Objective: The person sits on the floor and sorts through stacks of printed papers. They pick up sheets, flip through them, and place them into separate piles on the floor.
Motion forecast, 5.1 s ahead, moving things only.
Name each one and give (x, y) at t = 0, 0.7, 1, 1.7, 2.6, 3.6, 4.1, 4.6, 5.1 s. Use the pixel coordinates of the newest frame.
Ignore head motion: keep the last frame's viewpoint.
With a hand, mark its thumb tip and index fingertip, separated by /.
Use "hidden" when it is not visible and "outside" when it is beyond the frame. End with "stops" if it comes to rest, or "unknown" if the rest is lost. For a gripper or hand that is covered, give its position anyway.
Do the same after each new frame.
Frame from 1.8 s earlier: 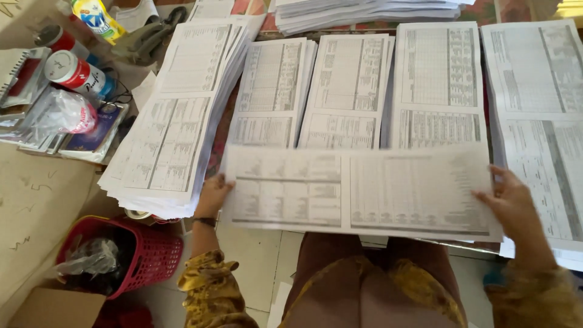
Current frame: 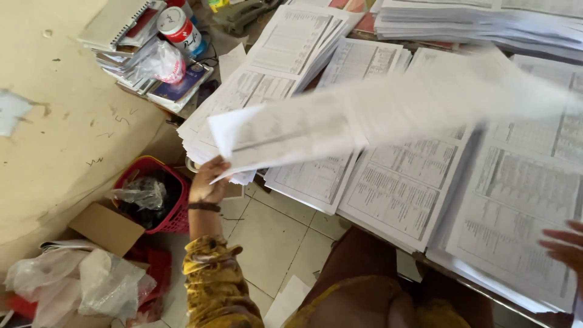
set of printed sheets: (383, 114) (255, 81) (257, 83) (262, 82) stops
set of printed sheets: hidden hidden hidden outside outside (542, 117) (436, 158) (399, 151) (364, 144)
left hand: (231, 164)/(232, 156) (210, 147)/(198, 146) (201, 156)/(194, 148) (566, 288)/outside (535, 290)/(552, 247) (359, 221)/(367, 208) (338, 221)/(327, 178) (322, 175)/(332, 164) (316, 234)/(310, 219)
right hand: (544, 316)/(548, 251) (544, 250)/(537, 246) (549, 256)/(545, 252) outside outside (522, 197)/(500, 163) (458, 184)/(465, 184) unknown

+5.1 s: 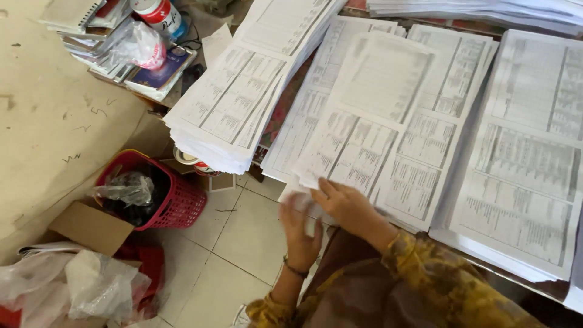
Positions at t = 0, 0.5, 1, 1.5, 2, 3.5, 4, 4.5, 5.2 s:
set of printed sheets: (363, 123) (365, 128) (351, 136) (406, 194) (441, 178) (419, 184) (423, 164) (362, 91) (255, 66)
left hand: (317, 218)/(311, 203) (314, 215)/(318, 205) (287, 211)/(287, 198) (253, 188)/(264, 183) (279, 138)/(279, 127) (286, 144)/(290, 138) (289, 148)/(295, 139) (221, 157)/(221, 145) (213, 137)/(200, 125)
right hand: (322, 196)/(315, 191) (319, 207)/(309, 196) (398, 167)/(389, 161) (579, 186)/(565, 182) outside (575, 225)/outside unknown

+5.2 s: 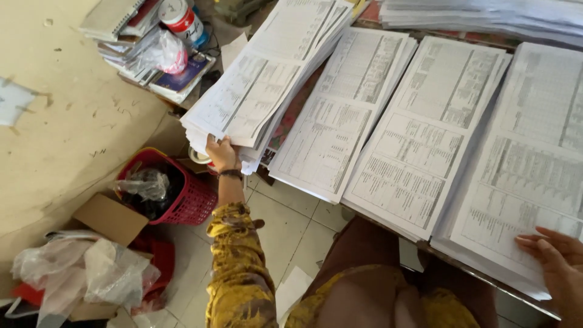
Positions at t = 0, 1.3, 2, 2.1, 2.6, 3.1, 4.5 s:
set of printed sheets: hidden outside outside outside outside (541, 149) (497, 71)
left hand: (228, 138)/(216, 126) (531, 229)/(554, 214) outside outside (463, 243)/(467, 241) (479, 220)/(489, 194) (323, 162)/(334, 150)
right hand: (532, 238)/(533, 232) outside outside outside (493, 254)/(491, 240) (555, 227)/(531, 211) (568, 73)/(551, 38)

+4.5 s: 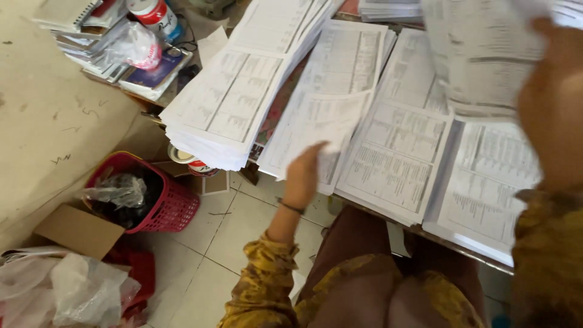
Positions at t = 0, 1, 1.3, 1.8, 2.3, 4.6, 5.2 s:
set of printed sheets: (483, 59) (351, 124) (333, 132) (438, 178) (505, 172) (398, 153) (330, 76)
left hand: (313, 158)/(325, 145) (316, 202)/(318, 188) (277, 204)/(279, 207) (251, 187)/(261, 184) (286, 146)/(289, 135) (277, 145)/(284, 135) (200, 149)/(194, 151)
right hand: (548, 58)/(533, 25) (326, 217)/(310, 188) (430, 160)/(423, 152) (552, 183)/(552, 179) outside unknown

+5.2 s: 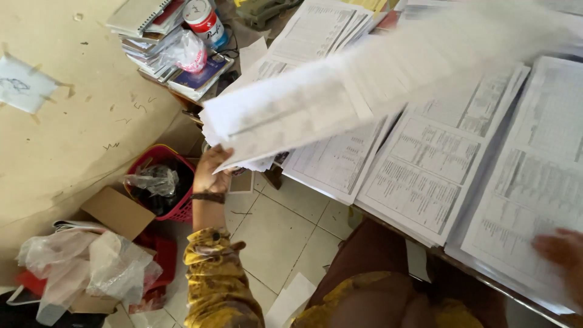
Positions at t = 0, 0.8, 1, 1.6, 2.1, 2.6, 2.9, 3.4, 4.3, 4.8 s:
set of printed sheets: (364, 91) (285, 68) (285, 77) (315, 72) stops
left hand: (232, 150)/(227, 151) (230, 123)/(226, 129) (221, 119)/(214, 123) (448, 174)/(448, 163) outside outside (558, 243)/(570, 228) (552, 242)/(571, 229) (552, 242)/(570, 237) (544, 251)/(557, 233)
right hand: (553, 238)/(551, 233) (563, 240)/(555, 236) (556, 244)/(556, 240) outside outside outside outside outside outside outside

